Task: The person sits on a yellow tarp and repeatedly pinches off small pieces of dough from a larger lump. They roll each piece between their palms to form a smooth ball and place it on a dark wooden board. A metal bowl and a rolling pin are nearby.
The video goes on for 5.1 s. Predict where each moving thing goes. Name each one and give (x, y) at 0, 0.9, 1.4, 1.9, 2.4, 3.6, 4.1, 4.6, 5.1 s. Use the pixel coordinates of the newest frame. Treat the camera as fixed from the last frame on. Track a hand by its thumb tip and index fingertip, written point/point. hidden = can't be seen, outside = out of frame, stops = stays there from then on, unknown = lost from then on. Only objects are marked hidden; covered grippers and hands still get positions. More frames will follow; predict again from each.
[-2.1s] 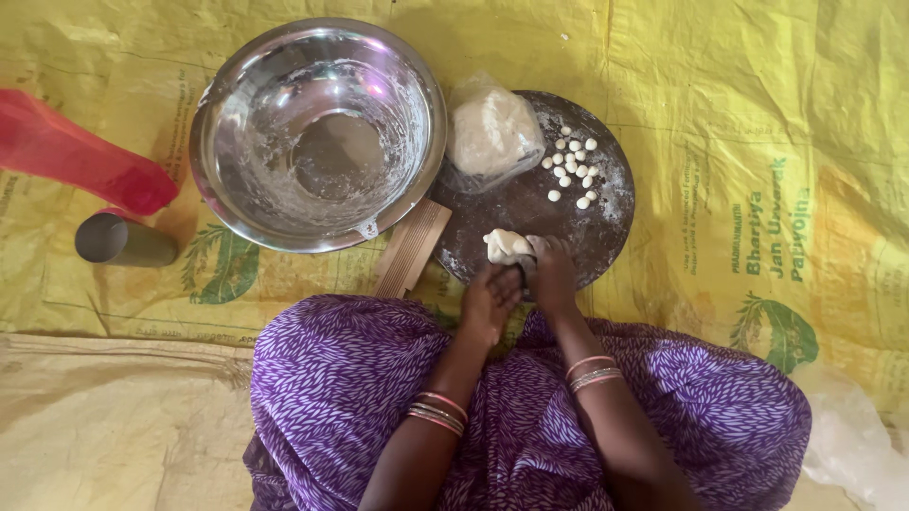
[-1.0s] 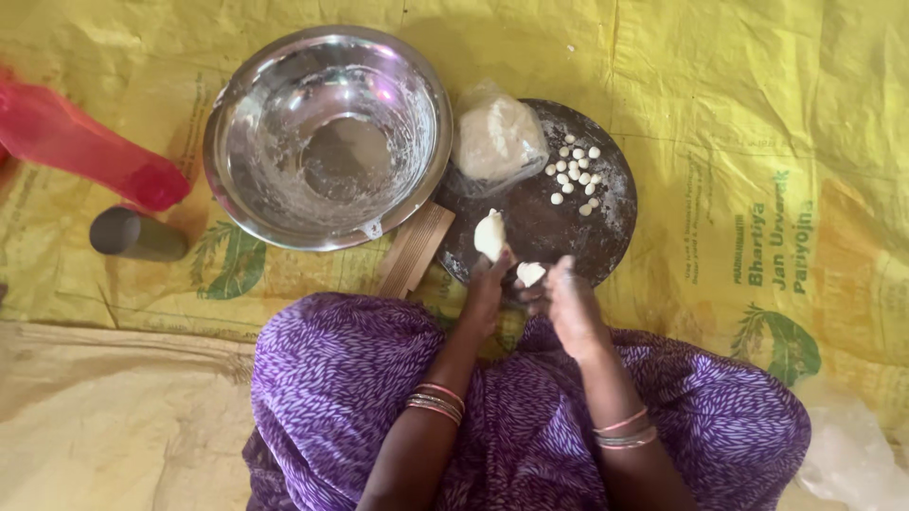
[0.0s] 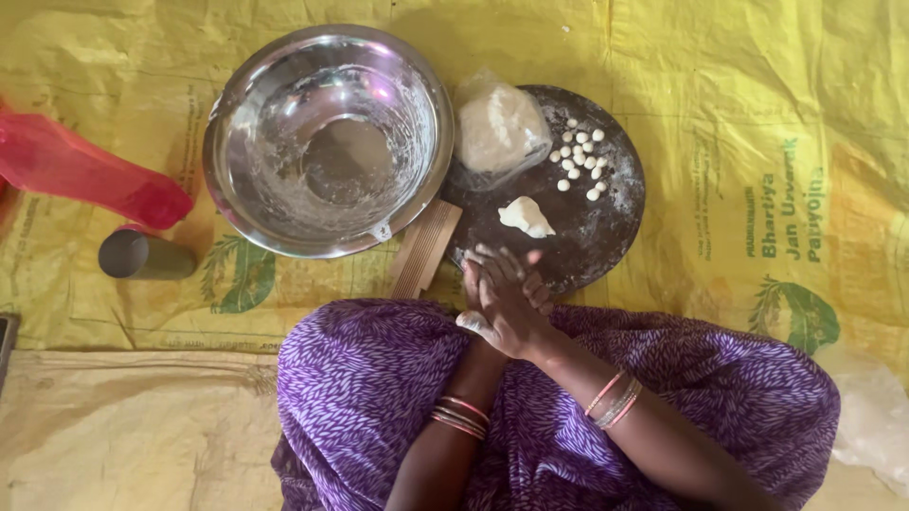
small dough ball: hidden hidden hidden hidden hidden (547, 269) (518, 290) hidden hidden
left hand: (458, 313)/(473, 258) (459, 288)/(542, 286) (463, 287)/(545, 275) (495, 287)/(544, 269) (449, 308)/(462, 258) (422, 271)/(464, 231) (447, 256)/(487, 228) (468, 295)/(494, 238) (476, 273)/(529, 248)
right hand: (471, 318)/(470, 263) (509, 319)/(503, 288) (517, 303)/(514, 279) (494, 247)/(507, 268) (462, 312)/(450, 272) (554, 268)/(542, 265) (520, 288)/(516, 280) (482, 289)/(479, 246) (499, 291)/(504, 239)

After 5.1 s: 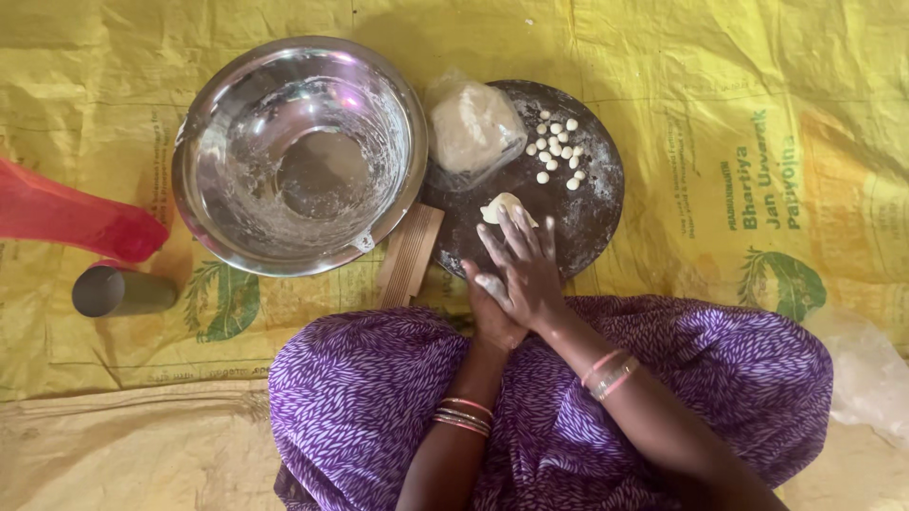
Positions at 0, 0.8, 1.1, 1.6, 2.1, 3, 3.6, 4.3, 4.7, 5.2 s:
palm-sized dough lump: (504, 210) (504, 210) (504, 210) (499, 218) (480, 256) (521, 215) stops
small dough ball: hidden hidden hidden hidden hidden hidden (505, 284) (494, 292) (506, 295) (518, 298)
left hand: (458, 262)/(509, 233) (413, 283)/(453, 237) (418, 279)/(454, 243) (473, 260)/(498, 255) (493, 254)/(518, 260) (460, 246)/(512, 234) (453, 240)/(522, 220) (445, 245)/(501, 210) (458, 257)/(511, 235) (451, 319)/(471, 255)
right hand: (481, 278)/(482, 225) (491, 300)/(476, 285) (555, 218)/(542, 213) (514, 242)/(523, 235) (509, 273)/(511, 274) (517, 293)/(515, 288) (510, 282)/(512, 276) (541, 259)/(535, 255) (449, 274)/(458, 269) (472, 371)/(453, 297)

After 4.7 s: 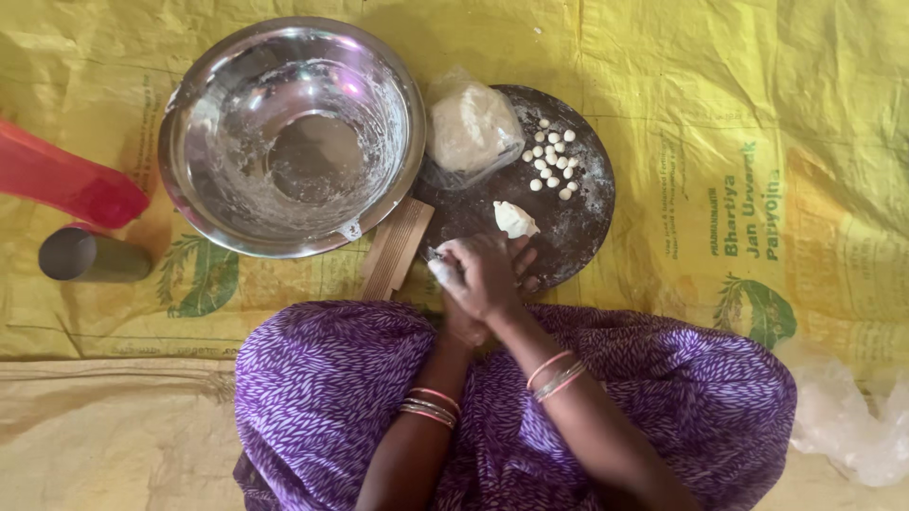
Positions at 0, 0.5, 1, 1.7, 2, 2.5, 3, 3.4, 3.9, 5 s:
palm-sized dough lump: (514, 219) (514, 219) (514, 219) (498, 228) (495, 218) stops
small dough ball: (490, 298) (502, 303) (512, 307) (495, 282) (488, 271) (499, 276) (495, 274) (492, 272) (478, 298) hidden
left hand: (447, 255)/(502, 238) (432, 317)/(460, 254) (505, 282)/(516, 277) (457, 248)/(497, 244) (446, 239)/(486, 229) (439, 249)/(498, 233) (460, 252)/(522, 246) (414, 261)/(474, 226) (423, 260)/(480, 226) (451, 265)/(519, 242)
right hand: (435, 271)/(445, 267) (449, 372)/(437, 295) (543, 243)/(558, 217) (506, 271)/(506, 255) (506, 267)/(509, 267) (497, 281)/(510, 276) (506, 287)/(506, 280) (490, 277)/(496, 264) (482, 292)/(490, 286) (462, 284)/(484, 243)

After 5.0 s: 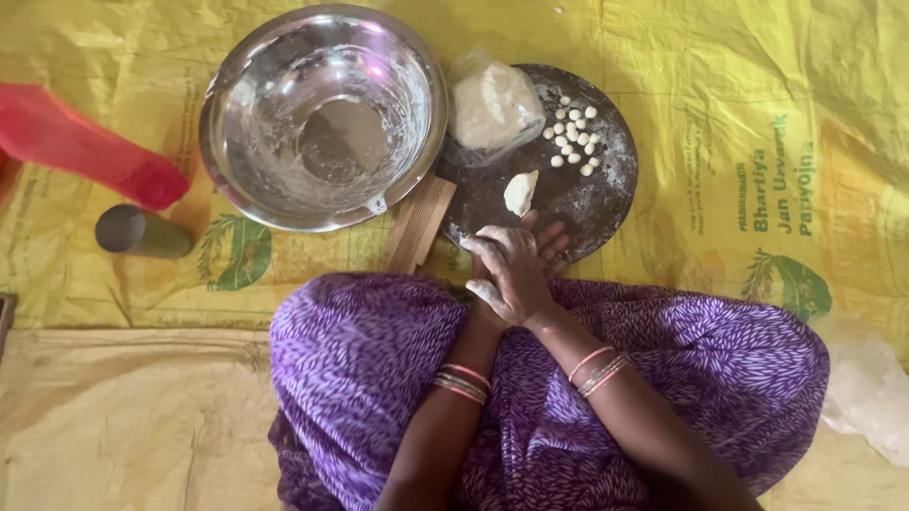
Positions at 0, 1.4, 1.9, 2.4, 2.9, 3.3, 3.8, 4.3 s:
small dough ball: hidden hidden hidden hidden (535, 239) (508, 234) (523, 241) (520, 243)
left hand: (465, 239)/(530, 214) (458, 239)/(530, 213) (471, 240)/(526, 216) (415, 251)/(450, 215) (533, 252)/(533, 226) (522, 240)/(503, 225) (527, 241)/(530, 224) (523, 240)/(524, 233)
right hand: (476, 256)/(496, 216) (501, 251)/(496, 218) (463, 265)/(454, 216) (493, 255)/(475, 244) (587, 209)/(521, 199) (539, 222)/(513, 209) (530, 235)/(525, 210) (527, 239)/(526, 213)

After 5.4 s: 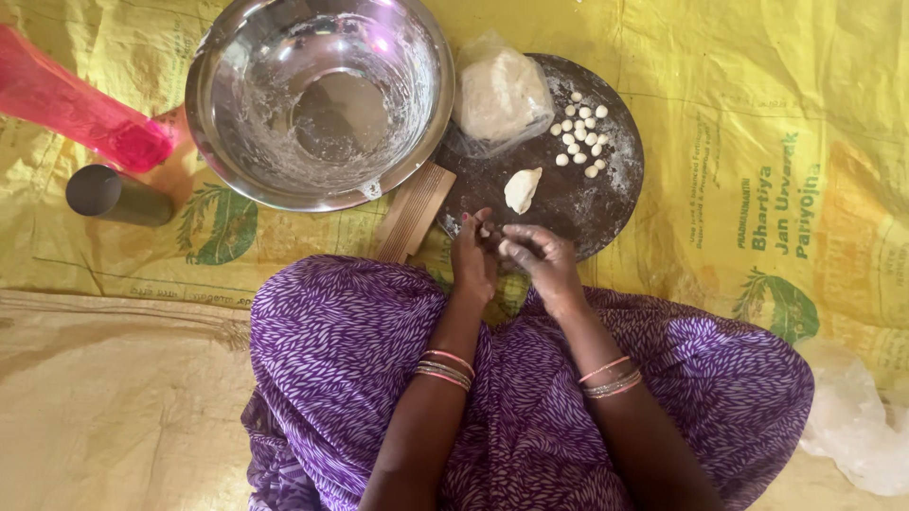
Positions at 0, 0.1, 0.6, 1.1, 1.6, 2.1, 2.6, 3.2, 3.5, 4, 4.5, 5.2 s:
palm-sized dough lump: (521, 189) (521, 189) (521, 189) (521, 189) (527, 204) (532, 219) (535, 225) (533, 221) (532, 225) (527, 212) (502, 193) (502, 193)
small dough piece: hidden hidden hidden hidden hidden hidden hidden hidden hidden (593, 216) (580, 209) (557, 223)
left hand: (471, 217)/(488, 215) (481, 220)/(490, 221) (511, 233)/(510, 229) (537, 239)/(535, 231) (518, 195)/(527, 168) (533, 233)/(526, 201) (534, 238)/(539, 212) (532, 237)/(532, 205) (535, 234)/(533, 208) (519, 217)/(511, 199) (502, 211)/(490, 181) (494, 193)/(544, 192)
right hand: (511, 244)/(508, 234) (527, 235)/(524, 227) (590, 194)/(596, 181) (540, 251)/(537, 235) (575, 226)/(577, 214) (584, 214)/(583, 207) (559, 230)/(556, 217) (546, 228)/(552, 215) (560, 226)/(560, 218) (602, 212)/(607, 207) (582, 215)/(587, 200) (515, 248)/(513, 245)

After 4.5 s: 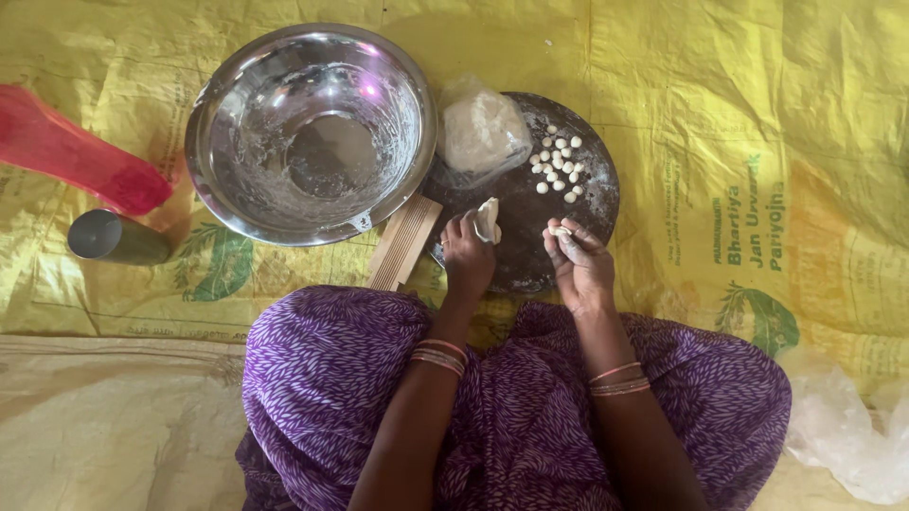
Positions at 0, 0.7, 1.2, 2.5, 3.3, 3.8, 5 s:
palm-sized dough lump: (487, 220) (486, 220) (486, 220) (489, 215) (511, 244) (513, 247) (532, 253)
small dough piece: (560, 231) (539, 245) (524, 255) hidden (556, 242) hidden (577, 238)
left hand: (488, 237)/(475, 210) (477, 220)/(525, 217) (500, 230)/(529, 235) (499, 232)/(477, 213) (511, 227)/(516, 228) (518, 232)/(510, 231) (535, 258)/(529, 233)
right hand: (562, 236)/(565, 223) (500, 270)/(498, 267) (527, 254)/(535, 250) (559, 246)/(552, 243) (558, 240)/(560, 232) (533, 251)/(542, 239) (574, 240)/(577, 232)

